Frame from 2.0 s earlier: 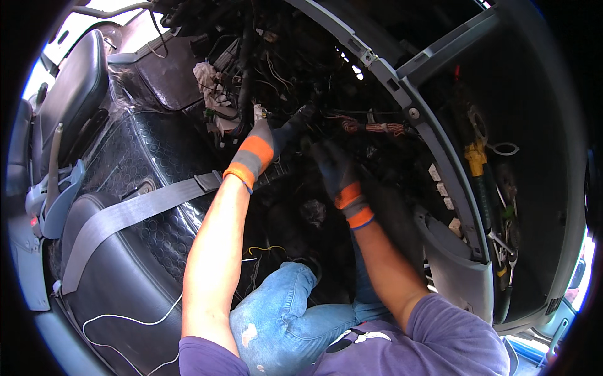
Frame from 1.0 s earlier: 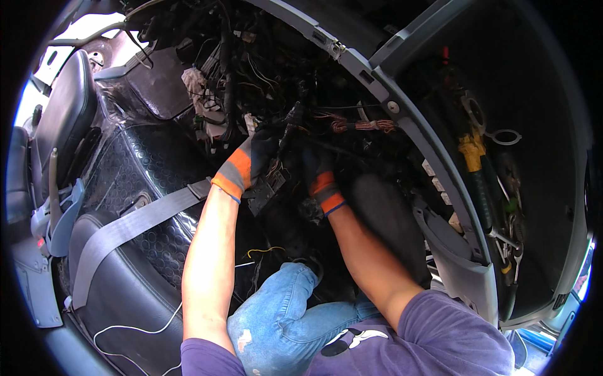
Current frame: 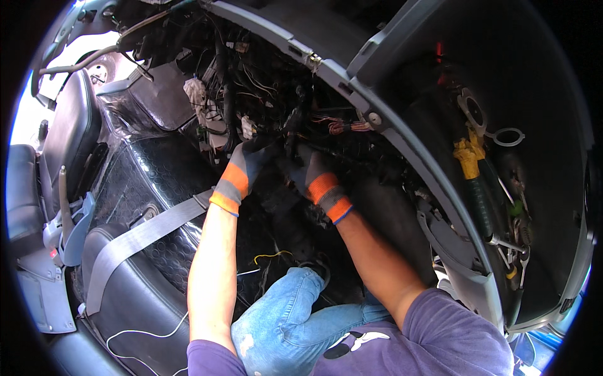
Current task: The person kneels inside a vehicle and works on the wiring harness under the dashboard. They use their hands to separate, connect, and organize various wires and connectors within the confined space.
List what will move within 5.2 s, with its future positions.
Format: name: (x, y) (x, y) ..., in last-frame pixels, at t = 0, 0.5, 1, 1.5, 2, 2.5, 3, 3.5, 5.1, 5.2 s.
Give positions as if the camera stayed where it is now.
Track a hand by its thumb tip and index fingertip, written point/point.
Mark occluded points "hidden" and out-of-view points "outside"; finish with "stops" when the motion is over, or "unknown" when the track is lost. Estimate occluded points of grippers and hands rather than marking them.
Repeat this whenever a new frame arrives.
black taped wiring harness: (293, 127) (291, 126) (299, 123) (304, 120) (294, 135) (295, 130) (297, 129) (299, 127) (303, 123) (303, 123)
dark rectangular control module: (275, 196) hidden hidden hidden (276, 196) (292, 197) (283, 197) hidden (290, 200) (290, 200)
left hand: (276, 148)/(281, 144) (280, 149)/(267, 143) (288, 145)/(280, 134) (311, 161)/(315, 154) (285, 155)/(291, 150) (280, 155)/(282, 143) (269, 159)/(269, 138) (308, 177)/(306, 167) (287, 161)/(289, 150) (291, 159)/(292, 148)
right hand: (279, 160)/(288, 153) (287, 160)/(293, 146) (301, 157)/(309, 139) (302, 145)/(303, 135) (308, 163)/(316, 150) (299, 171)/(292, 160) (298, 171)/(303, 159) (297, 156)/(298, 145) (292, 161)/(295, 145) (294, 161)/(297, 145)

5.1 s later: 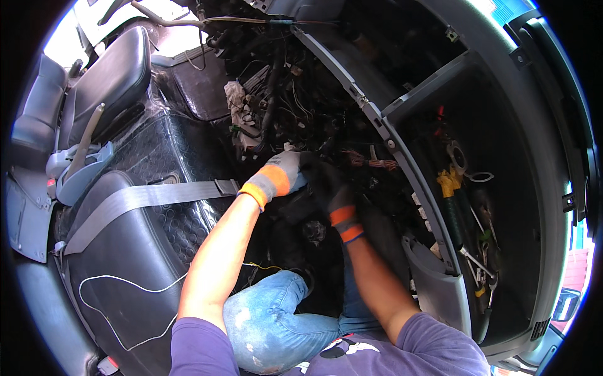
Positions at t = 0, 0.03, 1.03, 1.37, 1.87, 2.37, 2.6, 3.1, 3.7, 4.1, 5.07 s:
black taped wiring harness: (327, 147) (327, 147) (321, 155) (322, 153) (316, 150) (321, 151) (323, 153) (313, 157) (313, 157) (317, 152) (320, 154)
dark rectangular control module: (300, 206) (300, 206) (301, 203) (303, 206) (285, 199) (293, 206) (292, 210) (289, 205) (285, 200) (283, 196) (287, 200)
left hand: (306, 173)/(310, 166) (310, 172)/(313, 164) (309, 186)/(318, 177) (303, 179)/(308, 175) (288, 183)/(297, 172) (309, 172)/(305, 157) (308, 200)/(307, 187) (301, 193)/(306, 188) (298, 183)/(286, 178) (293, 182)/(295, 180) (296, 177)/(295, 171)
right hand: (311, 175)/(316, 162) (313, 174)/(317, 163) (314, 188)/(320, 170) (322, 185)/(320, 171) (304, 185)/(306, 173) (308, 187)/(315, 170) (314, 185)/(317, 176) (309, 184)/(312, 179) (310, 178)/(314, 168) (301, 190)/(304, 180) (304, 187)/(312, 171)

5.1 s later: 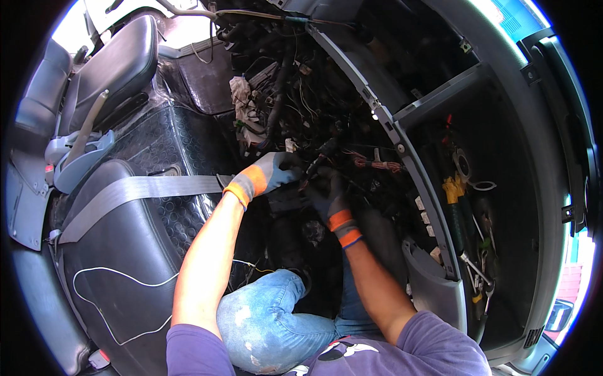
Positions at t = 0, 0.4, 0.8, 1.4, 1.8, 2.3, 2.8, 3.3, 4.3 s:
dark rectangular control module: (288, 199) (297, 194) (306, 188) (295, 205) (297, 204) (299, 206) (291, 200) (304, 206) (297, 201)
black electrical tape roll: hidden (298, 188) hidden hidden hidden (296, 171) (293, 172) (298, 177) (291, 154)
left hand: (299, 176)/(298, 170) (309, 204)/(307, 194) (306, 205)/(308, 182) (299, 185)/(301, 182) (302, 170)/(299, 169) (314, 188)/(313, 182) (308, 182)/(311, 179) (304, 188)/(313, 186) (305, 166)/(305, 160)
right hand: (307, 187)/(315, 171) (307, 185)/(308, 180) (319, 196)/(320, 185) (321, 181)/(314, 177) (311, 189)/(315, 178) (314, 187)/(316, 179) (320, 190)/(322, 179) (321, 176)/(316, 171) (314, 187)/(323, 178)

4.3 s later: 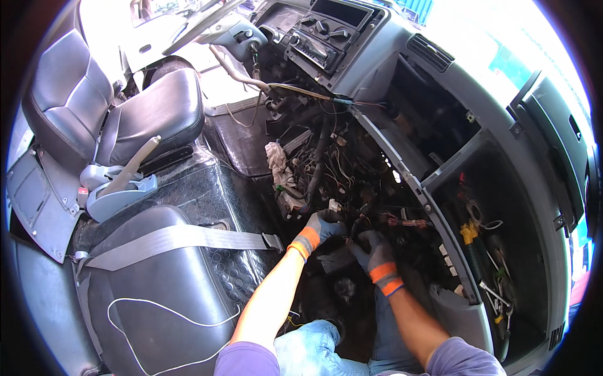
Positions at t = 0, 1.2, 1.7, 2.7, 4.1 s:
black taped wiring harness: (364, 212) (362, 215) (363, 212) (361, 216) (356, 228)
black electrical tape roll: (332, 217) (334, 232) hidden hidden (363, 266)
left hand: (344, 227)/(343, 222) (336, 251)/(341, 247) (348, 234)/(343, 232) (350, 238)/(349, 234) (375, 195)/(371, 191)
right hand: (352, 245)/(359, 237) (360, 246)/(364, 240) (357, 238)/(349, 233) (360, 248)/(362, 246) (358, 275)/(354, 263)

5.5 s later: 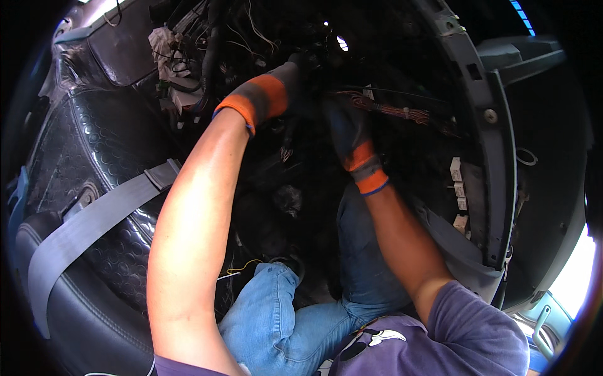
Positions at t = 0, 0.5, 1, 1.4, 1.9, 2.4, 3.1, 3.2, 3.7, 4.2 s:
black taped wiring harness: (293, 118) (290, 107) (286, 89) (291, 91) (292, 98) (274, 99) (276, 103) (282, 108) (272, 121) (278, 116)
dark rectangular control module: hidden (264, 171) (254, 153) (260, 155) (266, 163) (246, 159) (250, 160) (256, 162) (254, 170) hidden
left hand: (298, 92)/(307, 85) (312, 79)/(315, 70) (296, 56)/(309, 59) (290, 47)/(307, 48) (299, 55)/(314, 57) (281, 60)/(296, 62) (283, 71)/(292, 75) (288, 76)/(300, 77) (304, 84)/(307, 78) (306, 81)/(319, 71)
right hand: (329, 106)/(324, 101) (341, 99)/(337, 97) (318, 137)/(316, 127) (312, 102)/(312, 93) (312, 103)/(313, 92) (276, 121)/(275, 116) (326, 101)/(324, 100) (330, 102)/(330, 97) unknown

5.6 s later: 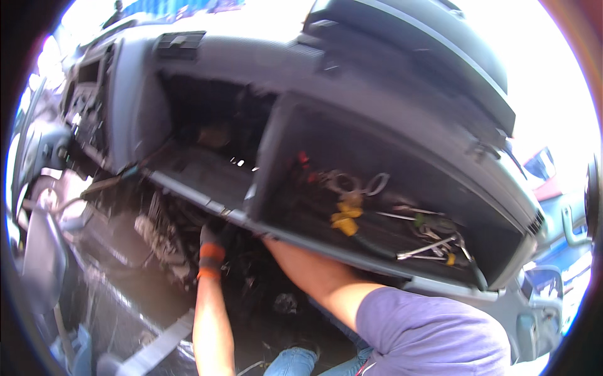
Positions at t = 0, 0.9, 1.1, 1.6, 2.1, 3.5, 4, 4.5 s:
black taped wiring harness: hidden (234, 267) (239, 269) (246, 251) (249, 249) hidden hidden hidden
left hand: (230, 220)/(228, 215) (233, 223)/(223, 208) (237, 222)/(222, 210) (231, 212)/(219, 198) (231, 191)/(230, 187) (235, 196)/(233, 195) (212, 196)/(211, 194) (222, 203)/(220, 201)

